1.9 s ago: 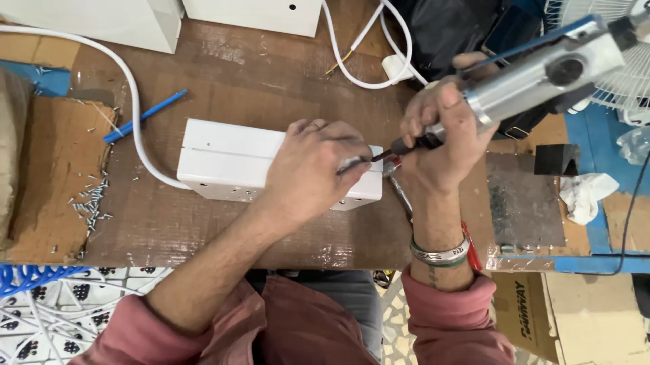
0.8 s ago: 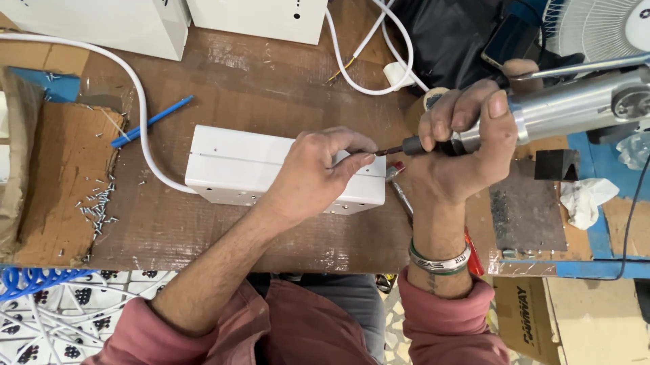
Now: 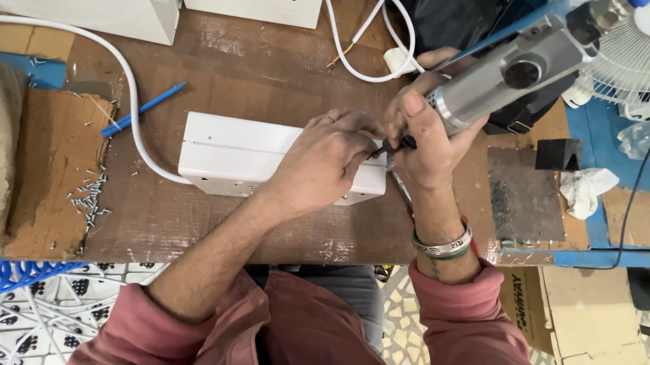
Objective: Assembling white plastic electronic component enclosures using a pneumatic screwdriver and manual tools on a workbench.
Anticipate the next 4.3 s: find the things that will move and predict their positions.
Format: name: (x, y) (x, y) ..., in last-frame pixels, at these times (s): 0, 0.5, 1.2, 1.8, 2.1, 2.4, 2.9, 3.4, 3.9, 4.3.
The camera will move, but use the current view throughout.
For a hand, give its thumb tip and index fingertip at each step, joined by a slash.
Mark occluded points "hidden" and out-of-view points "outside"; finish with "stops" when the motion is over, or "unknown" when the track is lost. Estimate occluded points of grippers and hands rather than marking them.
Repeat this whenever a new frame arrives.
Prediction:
silver pneumatic screwdriver: (493, 83) (472, 83) (479, 85) (482, 85) (639, 190) outside outside (649, 280) (618, 232) (494, 194)
small silver screw: hidden hidden hidden hidden hidden hidden hidden hidden (408, 252) (328, 234)
left hand: (360, 153)/(371, 159) (363, 160)/(366, 157) (355, 153)/(365, 158) (354, 153)/(372, 154) (428, 226)/(435, 212) (465, 277)/(472, 273) (440, 193)/(444, 195) (429, 185)/(422, 186) (403, 263)/(409, 254) (314, 247)/(320, 230)
right hand: (413, 96)/(432, 56) (386, 104)/(408, 58) (390, 119)/(418, 74) (388, 113)/(418, 64) (604, 186)/(606, 153) (623, 269)/(642, 248) outside (630, 270)/(630, 245) (595, 218)/(606, 190) (499, 175)/(500, 140)

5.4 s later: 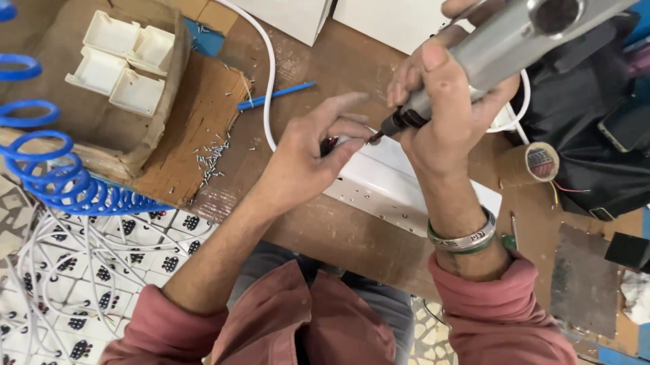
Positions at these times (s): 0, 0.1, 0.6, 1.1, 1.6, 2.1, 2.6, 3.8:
white enclosure with cable: (391, 182) (391, 182) (404, 171) (399, 166) (400, 167) (394, 172) (392, 170) (395, 195)
silver pneumatic screwdriver: (498, 51) (504, 51) (529, 59) (499, 38) (492, 40) (497, 88) (489, 67) (592, 279)
small silver screw: (369, 142) (368, 140) (373, 126) (365, 111) hidden hidden hidden hidden
left hand: (357, 148)/(363, 95) (355, 138)/(362, 100) (351, 109)/(354, 110) (348, 99)/(356, 103) (344, 103)/(352, 107) (340, 100)/(349, 111) (338, 98)/(346, 109) (330, 147)/(340, 137)
right hand: (438, 57)/(460, 13) (438, 59)/(462, 9) (482, 57)/(469, 57) (410, 56)/(438, 6) (392, 79)/(421, 18) (391, 98)/(433, 66) (387, 87)/(423, 61) (564, 293)/(603, 292)

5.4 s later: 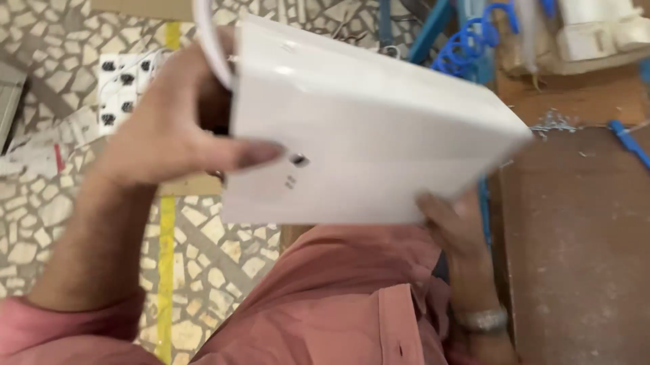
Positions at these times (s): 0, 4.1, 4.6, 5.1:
white enclosure with cable: (361, 132) (297, 176) (299, 181) (284, 191)
left hand: (263, 167)/(276, 70) (309, 189)/(287, 183) (312, 193)/(295, 188) (303, 224)/(289, 220)

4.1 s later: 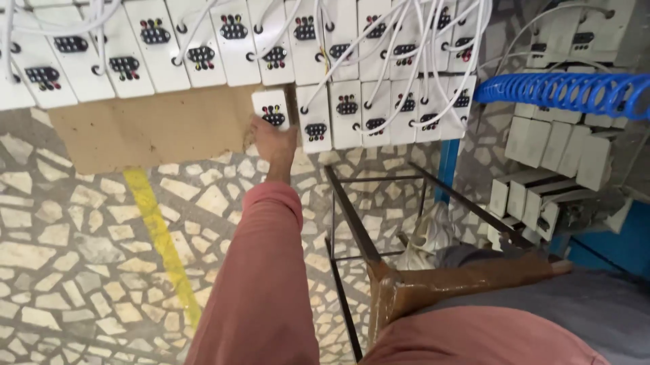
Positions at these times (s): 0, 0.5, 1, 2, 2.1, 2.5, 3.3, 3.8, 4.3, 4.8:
white enclosure with cable: (271, 109) (271, 113) (250, 126) hidden hidden hidden hidden hidden hidden hidden
left hand: (292, 129)/(260, 122) (291, 130)/(266, 123) (281, 166)/(261, 161) outside outside outside outside outside outside outside

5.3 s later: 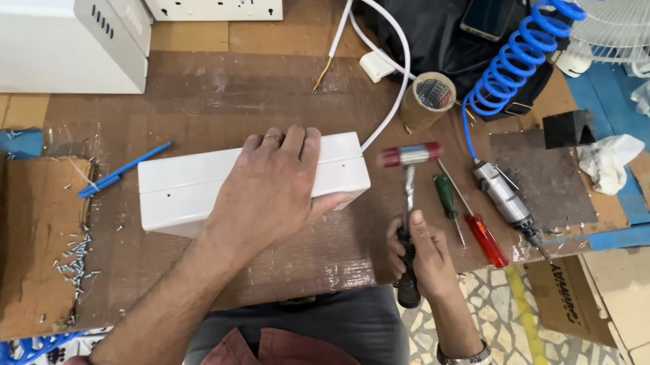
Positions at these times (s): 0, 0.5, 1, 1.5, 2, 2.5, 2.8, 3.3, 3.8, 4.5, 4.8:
white enclosure with cable: (254, 188) (253, 185) (244, 185) (244, 183) (271, 168) (293, 155) (241, 171) (236, 167) stops
red-headed mallet with black grip: (408, 213) (422, 233) (411, 212) (402, 192) stops
right hand: (415, 215)/(388, 237) (413, 243)/(399, 244) (405, 225)/(400, 228) (437, 90)/(431, 82) (402, 104)/(400, 99) (354, 74)/(364, 68) (426, 80)/(418, 78) (418, 154)/(409, 147) (440, 157)/(434, 145) (421, 140)/(416, 134) (420, 141)/(413, 137)

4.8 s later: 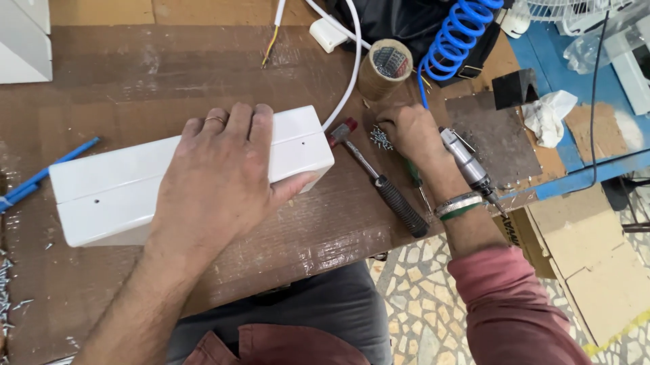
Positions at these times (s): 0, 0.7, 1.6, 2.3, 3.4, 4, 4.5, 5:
white enclosure with cable: (191, 177) (193, 180) (198, 170) (197, 171) (200, 171) (201, 174) (155, 196) (233, 171)
left hand: (317, 169)/(254, 116) (301, 176)/(246, 117) (303, 166)/(243, 120) (303, 166)/(243, 120) (303, 166)/(245, 115) (303, 169)/(246, 115) (291, 183)/(245, 121) (263, 192)/(225, 134)
right hand: (386, 125)/(379, 121) (303, 153)/(289, 141) (299, 144)/(283, 133) (301, 149)/(282, 140) (305, 152)/(283, 125) (297, 147)/(286, 138) (288, 155)/(266, 119) (279, 162)/(301, 132)

